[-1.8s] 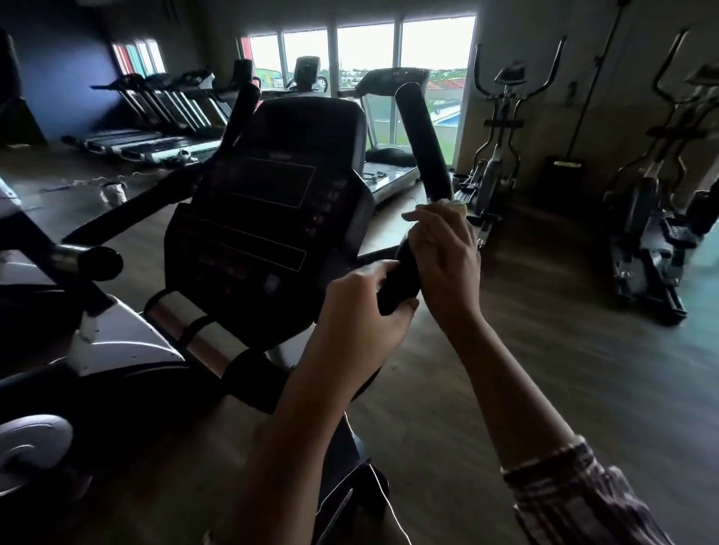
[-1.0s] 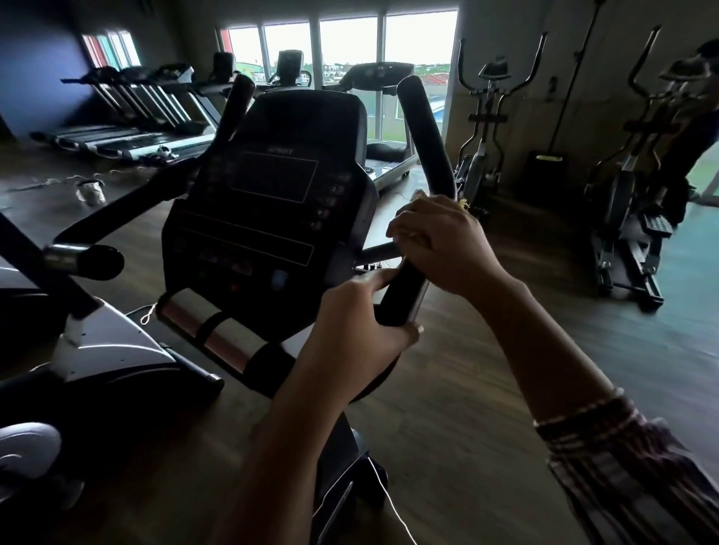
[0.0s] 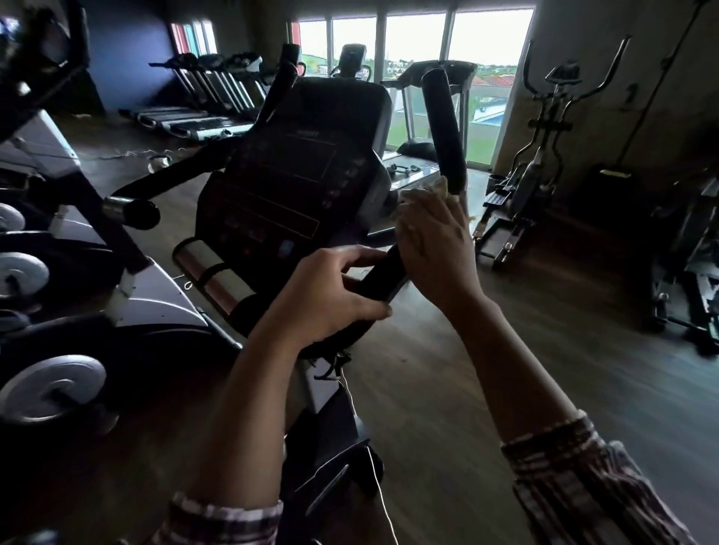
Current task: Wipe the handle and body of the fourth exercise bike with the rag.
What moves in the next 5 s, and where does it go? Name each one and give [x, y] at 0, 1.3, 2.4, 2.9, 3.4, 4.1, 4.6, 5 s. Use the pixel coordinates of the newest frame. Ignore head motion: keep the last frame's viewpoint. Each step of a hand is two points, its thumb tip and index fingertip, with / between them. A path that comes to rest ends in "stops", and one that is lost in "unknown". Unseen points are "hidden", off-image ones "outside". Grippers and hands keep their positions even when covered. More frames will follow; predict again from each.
yellow-green rag: [433, 200] [410, 247] [360, 250] [370, 245] [358, 263] [352, 302] [332, 311] [300, 286]
left hand: [399, 309]/[398, 250] [358, 338]/[375, 278] [290, 338]/[302, 320] [287, 338]/[298, 315] [276, 330]/[290, 305] [257, 320]/[280, 295] [248, 309]/[266, 281] [242, 302]/[256, 268]
right hand: [405, 220]/[397, 218] [406, 238]/[406, 219] [348, 269]/[338, 258] [365, 264]/[363, 249] [340, 291]/[346, 269] [342, 292]/[380, 276] [304, 318]/[347, 295] [284, 303]/[301, 276]

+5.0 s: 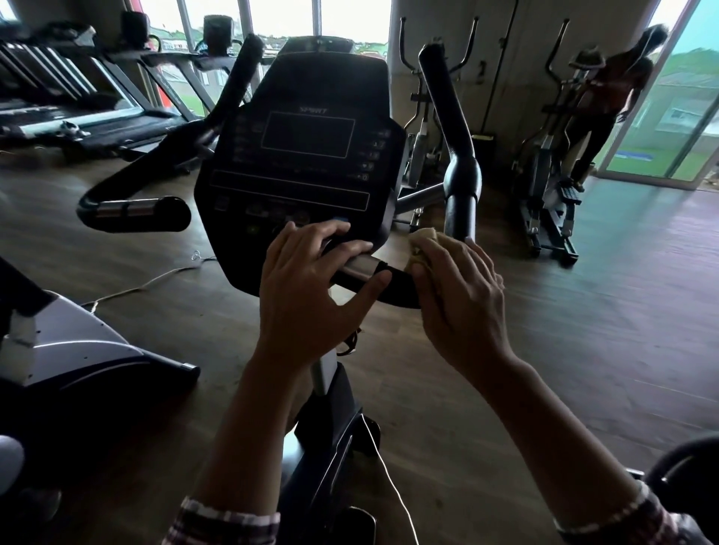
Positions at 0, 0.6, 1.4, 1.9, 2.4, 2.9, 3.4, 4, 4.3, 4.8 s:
yellow-green rag: [428, 244] [393, 252] [362, 255] [345, 241] [324, 233] [284, 225] [273, 227] [331, 256] [327, 248] [333, 251]
left hand: [386, 268]/[364, 240] [358, 262]/[343, 236] [312, 244]/[307, 221] [283, 232]/[295, 204] [300, 245]/[303, 209] [306, 250]/[304, 214] [296, 246]/[298, 211] [300, 247]/[303, 215] stops
right hand: [420, 261]/[418, 236] [398, 261]/[382, 244] [362, 268]/[335, 236] [335, 252]/[320, 246] [311, 251]/[300, 223] [265, 248]/[257, 230] [252, 254]/[257, 240] [306, 289]/[314, 219] [297, 289]/[301, 216] [308, 294]/[303, 219]

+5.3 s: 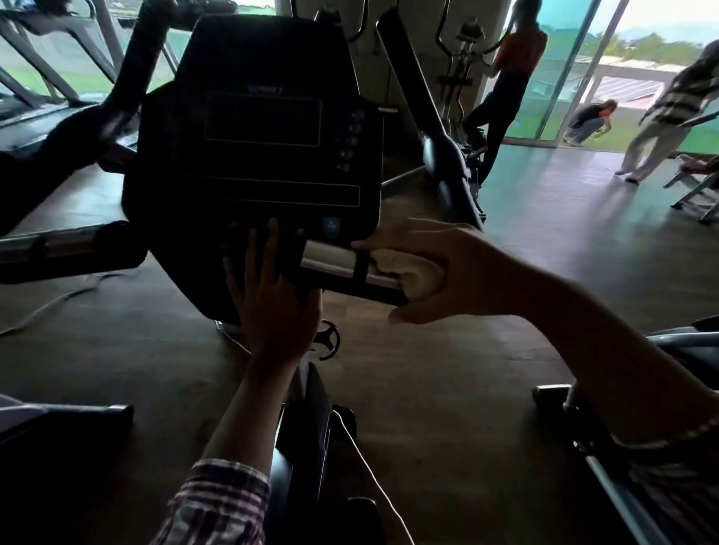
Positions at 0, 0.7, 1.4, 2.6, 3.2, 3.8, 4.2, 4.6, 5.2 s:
yellow-green rag: [410, 273] [546, 226] [596, 362] [522, 269] [500, 226] [439, 197] [403, 173] [385, 162] [357, 147]
left hand: [313, 265]/[294, 228] [436, 301]/[417, 263] [542, 358]/[529, 331] [498, 268]/[490, 258] [484, 225]/[477, 219] [428, 193]/[423, 190] [392, 174]/[389, 172] [375, 167]/[372, 166] [351, 154]/[344, 154]
right hand: [387, 320]/[356, 238] [518, 254]/[520, 200] [581, 366]/[587, 341] [514, 266]/[516, 259] [494, 223]/[494, 220] [433, 195]/[433, 193] [398, 172]/[398, 169] [381, 161]/[381, 157] [354, 147]/[351, 144]

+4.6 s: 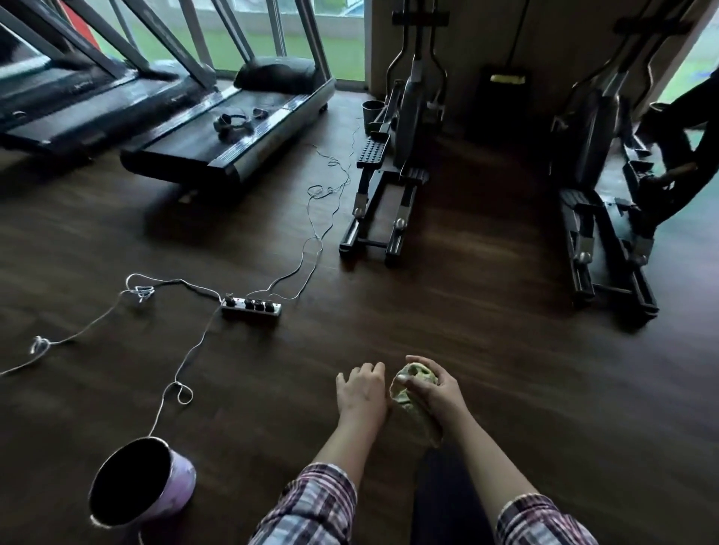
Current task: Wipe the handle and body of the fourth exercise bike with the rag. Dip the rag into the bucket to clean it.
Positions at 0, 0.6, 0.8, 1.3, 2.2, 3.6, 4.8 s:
yellow-green rag: [412, 387] [365, 278] [344, 261] [233, 242] [30, 270] outside outside
left hand: [383, 384]/[381, 363] [348, 294]/[338, 283] [327, 279]/[317, 270] [219, 262]/[209, 257] [19, 293]/[27, 314] outside outside
right hand: [399, 381]/[404, 361] [357, 281]/[355, 267] [336, 263]/[332, 253] [228, 247]/[221, 239] [29, 279]/[10, 277] outside outside

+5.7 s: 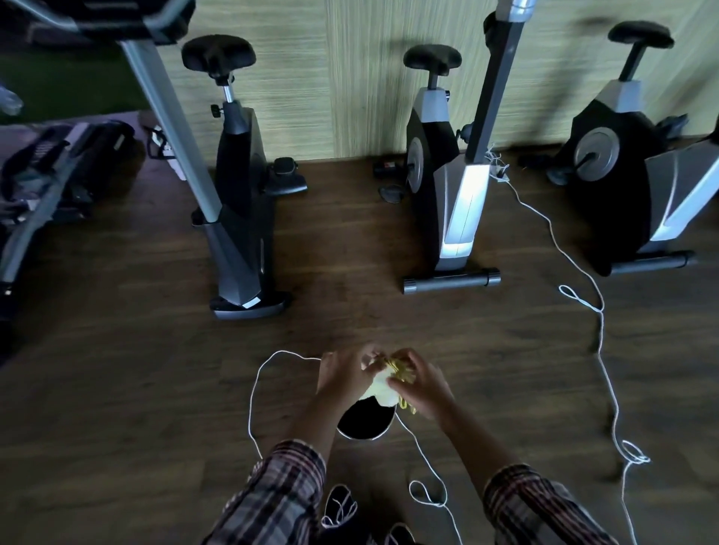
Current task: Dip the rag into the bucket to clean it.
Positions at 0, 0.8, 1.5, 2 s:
yellow-green rag: [390, 381] [373, 399] [367, 439] [367, 441]
left hand: [386, 363]/[382, 353] [362, 394]/[368, 380] [358, 440]/[359, 438] [358, 439]/[358, 434]
right hand: [388, 382]/[393, 364] [384, 399]/[379, 397] [365, 455]/[372, 454] [372, 459]/[371, 448]

